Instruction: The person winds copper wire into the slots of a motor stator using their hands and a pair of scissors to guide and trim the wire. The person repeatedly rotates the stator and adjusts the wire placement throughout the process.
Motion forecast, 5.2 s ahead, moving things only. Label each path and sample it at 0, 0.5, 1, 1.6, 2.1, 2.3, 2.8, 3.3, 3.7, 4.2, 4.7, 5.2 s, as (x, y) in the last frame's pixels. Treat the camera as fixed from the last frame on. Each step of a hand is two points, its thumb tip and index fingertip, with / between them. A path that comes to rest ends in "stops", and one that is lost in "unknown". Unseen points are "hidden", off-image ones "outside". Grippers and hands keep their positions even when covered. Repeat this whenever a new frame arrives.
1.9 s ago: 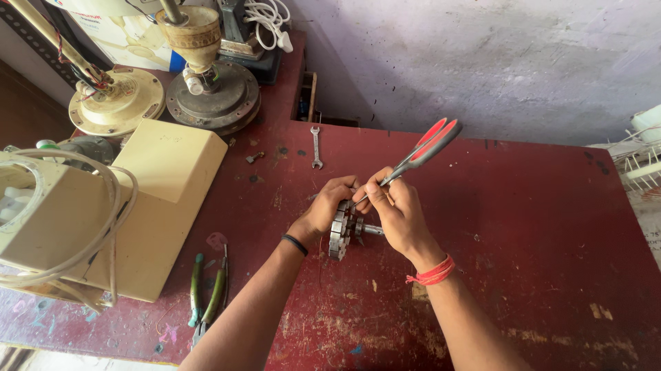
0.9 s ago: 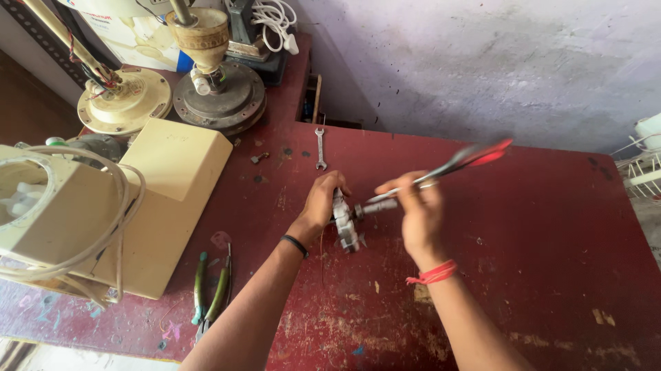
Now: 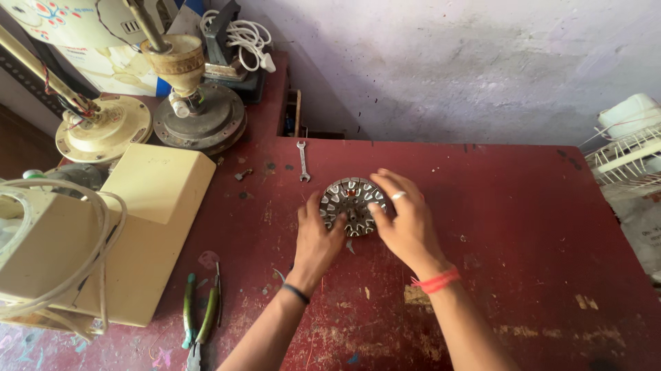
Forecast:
left hand: (343, 214)/(317, 193) (348, 279)/(356, 289) (341, 184)/(350, 197) (345, 189)/(353, 206) (345, 191)/(354, 206) (346, 192)/(353, 208) (343, 217)/(356, 229) (334, 244)/(352, 252) (336, 257)/(348, 267) (330, 266)/(346, 274) (317, 310)/(330, 318) (335, 265)/(321, 277)
right hand: (372, 205)/(374, 178) (351, 213)/(348, 203) (358, 201)/(358, 195) (361, 199)/(362, 171) (361, 202)/(355, 176) (360, 204)/(351, 183) (358, 206)/(354, 191) (356, 207)/(354, 191) (354, 206)/(354, 191) (355, 206)/(354, 189) (356, 208)/(359, 191) (356, 197)/(358, 186)

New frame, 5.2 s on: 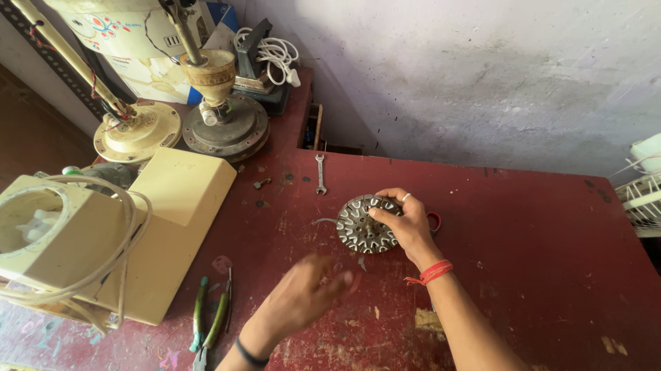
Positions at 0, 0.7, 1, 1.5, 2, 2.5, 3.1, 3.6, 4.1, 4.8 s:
thin copper wire: hidden hidden hidden (328, 290) (334, 302) (337, 308) (340, 308) (341, 311) (344, 316) hidden
left hand: (347, 277)/(332, 288) (350, 261)/(359, 264) (341, 296)/(351, 302) (345, 240)/(349, 249) (358, 199)/(361, 211) (361, 196)/(367, 212) (361, 198)/(361, 211) (362, 199)/(362, 211) (365, 206)/(366, 217) (364, 213)/(366, 219)
right hand: (372, 211)/(375, 200) (368, 224)/(365, 212) (364, 222)/(366, 215) (369, 223)/(371, 218) (375, 211)/(379, 207) (381, 211)/(378, 191) (380, 205)/(376, 185) (373, 211)/(369, 192) (376, 212)/(368, 193) (374, 215)/(369, 200)

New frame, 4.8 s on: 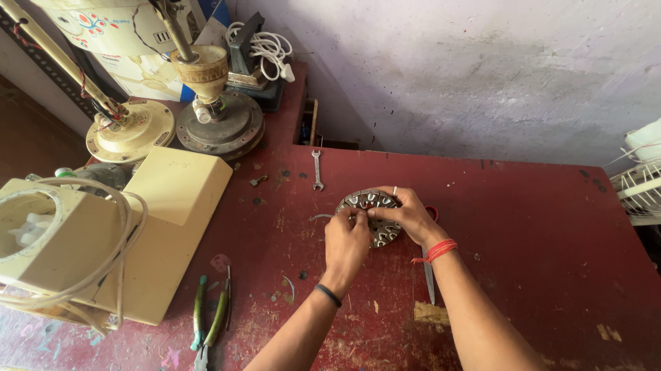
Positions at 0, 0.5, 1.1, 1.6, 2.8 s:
round slotted metal motor stator: (369, 217) (368, 220) (366, 220) (363, 219) (365, 235)
left hand: (360, 210)/(363, 216) (354, 239)/(362, 234) (350, 266)/(358, 262) (330, 276)/(325, 270) (356, 220)/(364, 211)
right hand: (371, 212)/(365, 197) (366, 219)/(367, 203) (365, 217)/(368, 203) (362, 218)/(366, 207) (368, 222)/(367, 213)

